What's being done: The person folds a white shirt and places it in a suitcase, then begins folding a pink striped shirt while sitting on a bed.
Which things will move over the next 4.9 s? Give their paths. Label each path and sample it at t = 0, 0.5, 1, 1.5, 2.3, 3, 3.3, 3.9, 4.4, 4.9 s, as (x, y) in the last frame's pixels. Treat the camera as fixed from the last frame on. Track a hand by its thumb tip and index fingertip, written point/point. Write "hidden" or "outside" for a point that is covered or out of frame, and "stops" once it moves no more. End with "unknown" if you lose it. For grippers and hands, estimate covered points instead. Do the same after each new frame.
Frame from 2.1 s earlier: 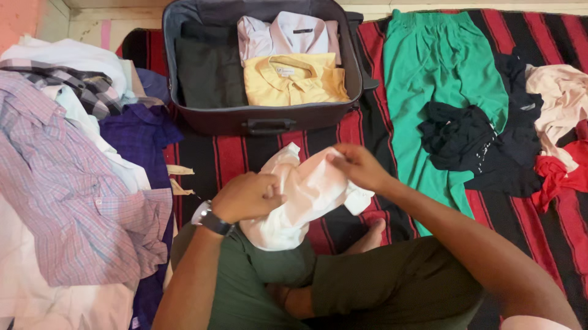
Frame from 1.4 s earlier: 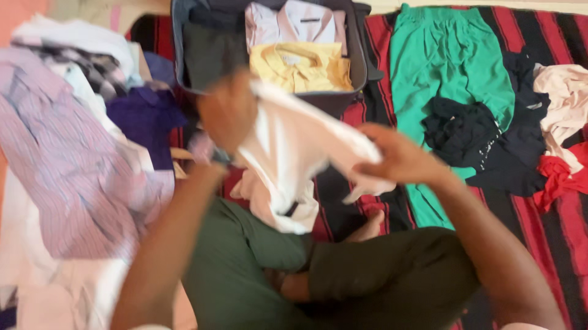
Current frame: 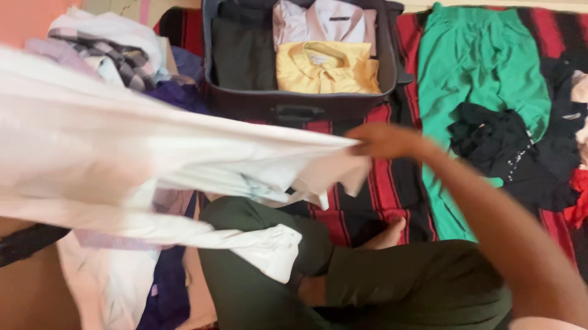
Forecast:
white long-sleeved shirt: (184, 160) (281, 116) (273, 127) (257, 133) (271, 117) (328, 102) (337, 104) (312, 116) (306, 121) (270, 157)
left hand: (122, 41)/(133, 34) (158, 47)/(175, 45) (160, 67)/(172, 71) (127, 70)/(154, 60) (75, 73)/(112, 58) (142, 67)/(140, 50) (213, 95)/(227, 95) (209, 79)/(222, 80) (237, 79)/(258, 81) (232, 141)/(265, 128)
right hand: (350, 152)/(346, 146) (399, 114)/(403, 109) (360, 147)/(371, 142) (363, 145)/(362, 148) (460, 85)/(445, 83) outside outside (481, 103)/(466, 95) (377, 158)/(374, 154) (323, 172)/(318, 154)

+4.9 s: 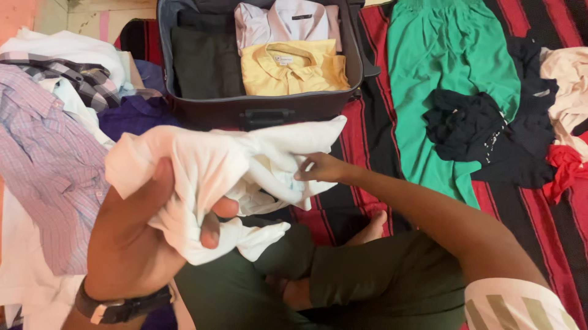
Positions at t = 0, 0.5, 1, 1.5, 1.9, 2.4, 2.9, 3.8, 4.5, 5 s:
white long-sleeved shirt: (234, 170) (221, 128) (267, 117) (276, 124) (275, 127) (275, 141) (275, 118) (260, 52) (255, 77) (262, 104)
left hand: (156, 167)/(201, 148) (22, 95)/(66, 87) (35, 62)/(29, 51) (146, 97)/(132, 82) (140, 94)/(129, 90) (86, 74)/(84, 83) (122, 101)/(130, 97) (118, 167)/(103, 152) (198, 121)/(202, 124) (197, 162)/(182, 154)
right hand: (300, 177)/(295, 159) (375, 96)/(370, 90) (447, 59)/(450, 54) (462, 51)/(467, 53) (456, 72)/(445, 79) (461, 127)/(456, 111) (449, 54)/(452, 32) (417, 62)/(428, 45) (413, 110)/(409, 111) (424, 113)/(423, 112)

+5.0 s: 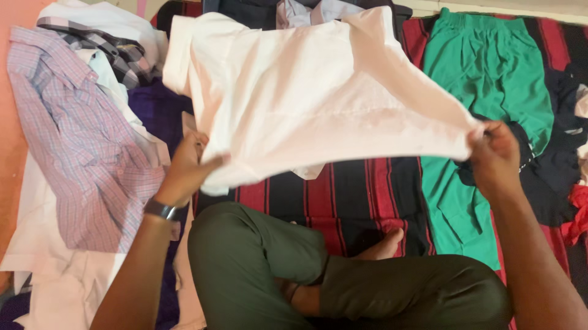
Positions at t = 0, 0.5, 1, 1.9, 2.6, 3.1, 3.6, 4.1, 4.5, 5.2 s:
white long-sleeved shirt: (299, 101) (304, 146) (306, 141) (308, 174) (307, 180) (278, 153) (312, 125) (304, 137) (298, 146) (300, 156)
left hand: (223, 153)/(209, 142) (278, 212)/(274, 204) (202, 78)/(203, 74) (237, 216)/(233, 208) (267, 150)/(256, 148) (132, 50)/(151, 55) (226, 60)/(200, 41) (194, 84)/(178, 77) (226, 233)/(214, 236) (195, 243)/(188, 241)
right hand: (473, 133)/(471, 131) (420, 215)/(430, 219) (422, 183)/(432, 183) (410, 201)/(415, 199) (394, 206)/(395, 201) (450, 169)/(445, 166) (447, 47)/(457, 47) (453, 67)/(473, 42) (410, 223)/(419, 221) (433, 219)/(439, 217)

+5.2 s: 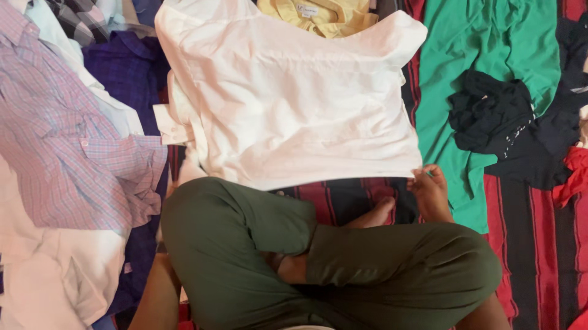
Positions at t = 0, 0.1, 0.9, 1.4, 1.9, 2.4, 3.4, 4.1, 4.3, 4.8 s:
white long-sleeved shirt: (289, 105) (290, 106) (293, 108) (289, 102) (295, 108) (300, 108) (289, 83) (294, 76) (297, 67) (284, 65)
left hand: (181, 192)/(175, 191) (194, 197)/(185, 195) (195, 150)/(175, 141) (109, 163)/(105, 165) (150, 236)/(132, 231) (201, 236)/(201, 225) (191, 154)/(164, 137) (224, 72)/(226, 62) (280, 74)/(271, 61) (310, 110)/(302, 66)
right hand: (418, 173)/(423, 170) (415, 179)/(418, 175) (412, 175)/(409, 170) (420, 172)/(417, 167) (417, 178)/(412, 173) (410, 193)/(412, 189) (393, 122)/(395, 114) (312, 91)/(297, 89) (288, 78)/(281, 82) (322, 89)/(299, 80)

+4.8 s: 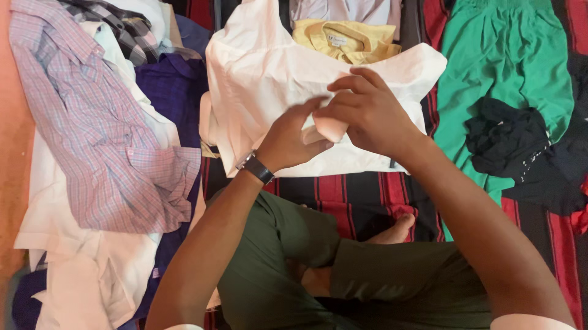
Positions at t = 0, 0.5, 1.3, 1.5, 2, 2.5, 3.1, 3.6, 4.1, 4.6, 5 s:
white long-sleeved shirt: (308, 96) (319, 99) (316, 98) (311, 99) (308, 105) (314, 105) (303, 105) (304, 105) (300, 111) (299, 114) (307, 115)
left hand: (331, 139)/(324, 97) (299, 113)/(311, 101) (282, 100)/(281, 97) (275, 103)/(272, 98) (265, 161)/(264, 138) (260, 156)/(259, 148) (228, 156)/(228, 148) (216, 164)/(219, 158) (230, 185)/(231, 170) (225, 181)/(235, 169) (230, 195)/(235, 178)
right hand: (344, 120)/(322, 112) (339, 93)/(322, 108) (305, 119)/(305, 118) (328, 83)/(332, 100) (440, 114)/(427, 107) (464, 104)/(458, 108) (440, 138)/(435, 140) (466, 135)/(465, 135) (432, 170)/(425, 160) (411, 166)/(416, 169) (427, 169)/(430, 161)

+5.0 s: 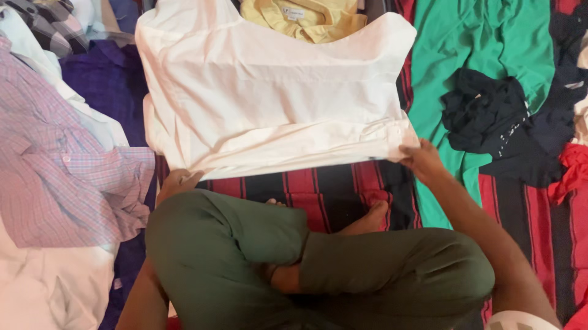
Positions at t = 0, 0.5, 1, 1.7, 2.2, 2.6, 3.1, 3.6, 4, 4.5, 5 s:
white long-sleeved shirt: (276, 101) (283, 120) (284, 127) (302, 111) (291, 111) (292, 123) (286, 141) (284, 143) (287, 143) stops
left hand: (199, 192)/(203, 174) (200, 218)/(199, 204) (192, 187)/(190, 178) (237, 37)/(267, 12) (207, 32)/(204, 19) (182, 65)/(184, 63) (174, 122)/(180, 108) (211, 163)/(206, 144) (184, 112)/(168, 95) (206, 133)/(194, 104) (196, 119)/(183, 93)
right hand: (402, 148)/(404, 141) (402, 179)/(411, 174) (411, 184)/(418, 177) (393, 62)/(394, 41) (405, 52)/(409, 52) (410, 61)/(412, 65) (397, 94)/(396, 95) (401, 130)/(397, 130) (386, 106)/(390, 92) (410, 98)/(412, 107) (382, 97)/(386, 80)

